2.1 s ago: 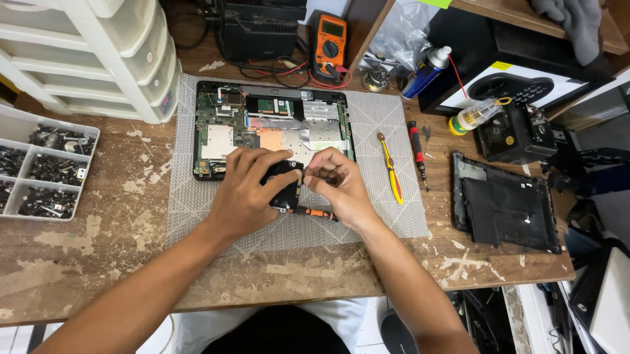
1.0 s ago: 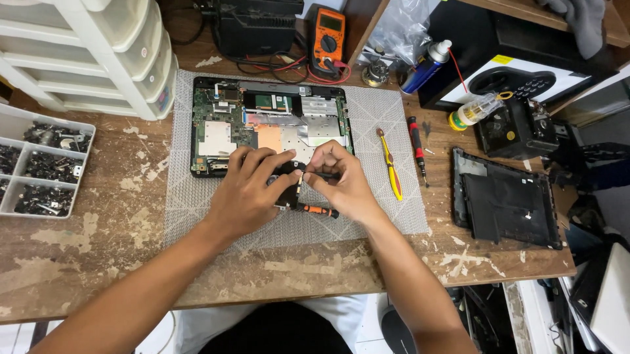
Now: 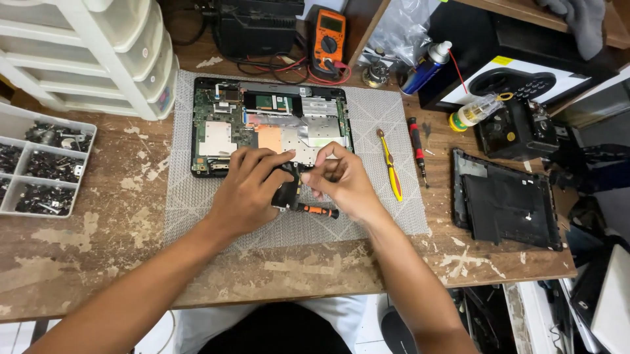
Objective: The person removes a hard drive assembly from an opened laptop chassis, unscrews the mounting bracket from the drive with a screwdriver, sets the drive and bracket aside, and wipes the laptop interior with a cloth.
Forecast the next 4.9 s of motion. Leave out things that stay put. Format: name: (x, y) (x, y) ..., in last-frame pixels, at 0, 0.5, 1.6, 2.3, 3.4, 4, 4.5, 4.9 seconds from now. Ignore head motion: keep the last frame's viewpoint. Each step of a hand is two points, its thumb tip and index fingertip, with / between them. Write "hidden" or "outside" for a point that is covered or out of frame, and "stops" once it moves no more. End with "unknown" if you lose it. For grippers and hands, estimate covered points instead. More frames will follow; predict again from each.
small flat black pry tool: (313, 169) (312, 171) (327, 165) (333, 168) (326, 170) (325, 172) (326, 174) (320, 179)
orange and black screwdriver: (312, 209) (312, 209) (312, 209) (312, 209) (300, 216) (301, 215) (294, 229) (296, 228)
left hand: (268, 182)/(288, 179) (267, 179)/(288, 180) (285, 188)/(287, 170) (297, 197)/(289, 186) (291, 192)/(296, 174) (275, 206)/(287, 134) (275, 209)/(290, 135) (288, 194)/(294, 143)
right hand: (306, 179)/(314, 167) (304, 185)/(312, 176) (324, 166)/(328, 161) (321, 174)/(326, 158) (318, 173)/(311, 160) (318, 175)/(308, 165) (322, 178)/(311, 172) (316, 183)/(305, 180)

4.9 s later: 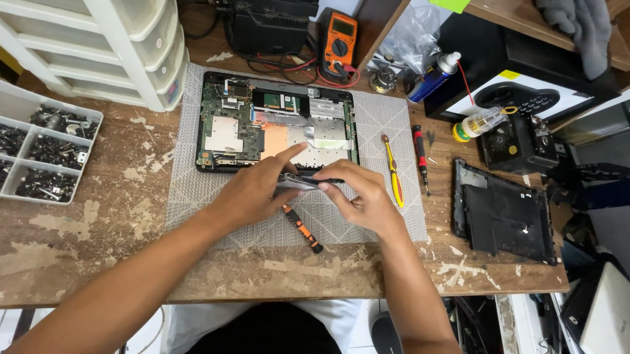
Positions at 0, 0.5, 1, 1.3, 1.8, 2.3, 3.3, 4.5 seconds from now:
small flat black pry tool: (328, 181) (332, 173) (337, 176) (335, 176) (333, 177) (326, 185) (333, 185) (353, 157)
left hand: (293, 194)/(303, 144) (294, 192)/(303, 167) (293, 192)/(297, 172) (292, 192)/(298, 174) (293, 193)/(300, 176) (295, 193)/(302, 175) (299, 192)/(305, 178) (297, 184)/(300, 174)
right hand: (323, 185)/(313, 180) (319, 175)/(315, 165) (325, 181)/(322, 173) (322, 183)/(320, 172) (326, 184)/(319, 175) (318, 187)/(311, 183) (323, 190)/(318, 186) (347, 158)/(332, 159)

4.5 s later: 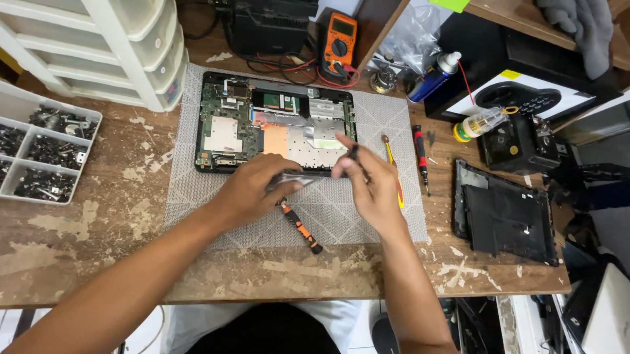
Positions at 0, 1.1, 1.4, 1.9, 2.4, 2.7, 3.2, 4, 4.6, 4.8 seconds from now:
black laptop hard drive with bracket: (295, 179) (311, 180) stops
small flat black pry tool: (353, 157) (343, 165) (336, 166) (337, 161) (334, 166) (336, 167) (340, 156) (330, 161) (345, 173) (343, 170)
left hand: (296, 184)/(300, 174) (319, 185)/(316, 178) stops
right hand: (346, 158)/(332, 159) (331, 168)/(328, 162) (323, 173)/(321, 169) (327, 167)/(326, 163) (325, 175)/(324, 172) (326, 174)/(325, 171) (331, 165)/(331, 163) (321, 170)/(322, 170) (336, 181)/(336, 179) (337, 180)/(336, 178)

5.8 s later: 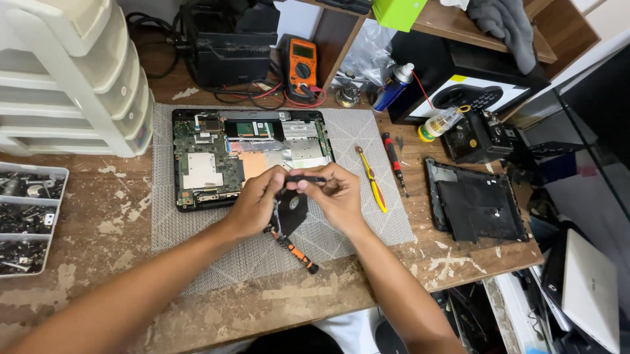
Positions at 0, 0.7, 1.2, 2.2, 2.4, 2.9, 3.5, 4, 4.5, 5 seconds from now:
black laptop hard drive with bracket: (289, 207) (290, 195) (292, 197) (290, 201) (288, 203) (288, 203) (290, 203) (291, 206) (292, 204) (292, 201)
small flat black pry tool: (308, 179) (335, 159) (323, 171) (310, 170) (309, 171) (308, 172) (312, 172) (312, 174) (316, 169) (321, 174)
left hand: (281, 178)/(293, 190) (299, 188)/(297, 180) (301, 194)/(299, 191) (298, 194)/(299, 193) (300, 193)/(298, 191) (300, 197)/(298, 192) (302, 194)/(299, 190) (301, 197)/(300, 192) (300, 195)/(300, 191) (297, 190)/(299, 189)
right hand: (297, 185)/(301, 181) (327, 163)/(330, 154) (314, 174)/(314, 167) (304, 173)/(305, 170) (303, 174)/(302, 171) (302, 176)/(302, 172) (301, 177)/(304, 171) (304, 179)/(304, 173) (309, 173)/(309, 169) (310, 178)/(312, 172)

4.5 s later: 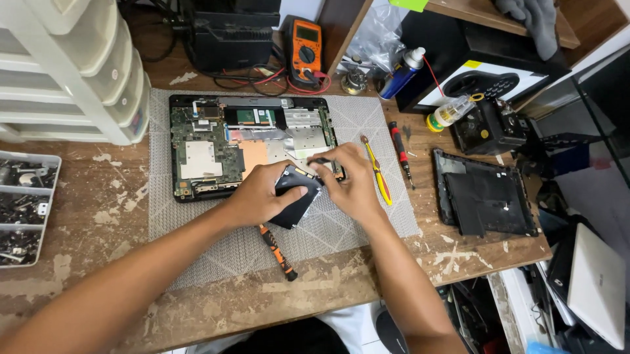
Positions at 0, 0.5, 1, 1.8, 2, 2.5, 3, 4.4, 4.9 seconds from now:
small flat black pry tool: (320, 161) (325, 167) (325, 161) (319, 164) (314, 167) (324, 165) (313, 167) (321, 177) (327, 169)
left hand: (303, 188)/(303, 184) (300, 183)/(302, 182) (301, 186)/(303, 182) (307, 193)/(307, 188) (310, 192)/(304, 192) (311, 205)/(304, 201) (313, 204)/(300, 203) (312, 207)/(305, 199) (310, 207)/(307, 200)
right hand: (312, 165)/(312, 161) (314, 170)/(316, 165) (314, 168)/(317, 161) (308, 171)/(311, 163) (302, 173)/(305, 163) (311, 169)/(312, 160) (302, 176)/(302, 164) (313, 185)/(309, 177) (317, 177)/(314, 169)

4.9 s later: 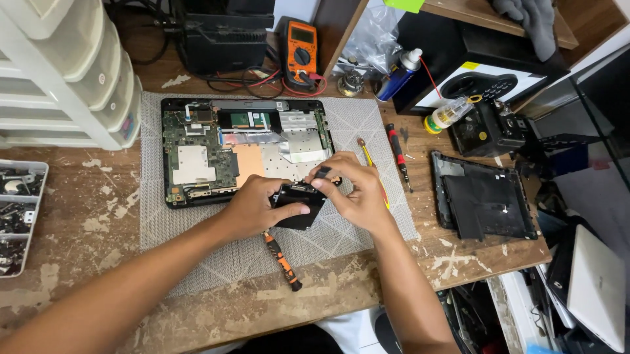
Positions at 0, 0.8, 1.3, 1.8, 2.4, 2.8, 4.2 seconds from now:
small flat black pry tool: (321, 174) (317, 180) (317, 173) (302, 177) (323, 171) (303, 175) (309, 179)
right hand: (311, 181)/(308, 174) (308, 190)/(315, 181) (299, 182)/(309, 172) (289, 185)/(291, 175) (313, 176)/(313, 171) (294, 179)/(292, 176) (299, 181)/(298, 175)

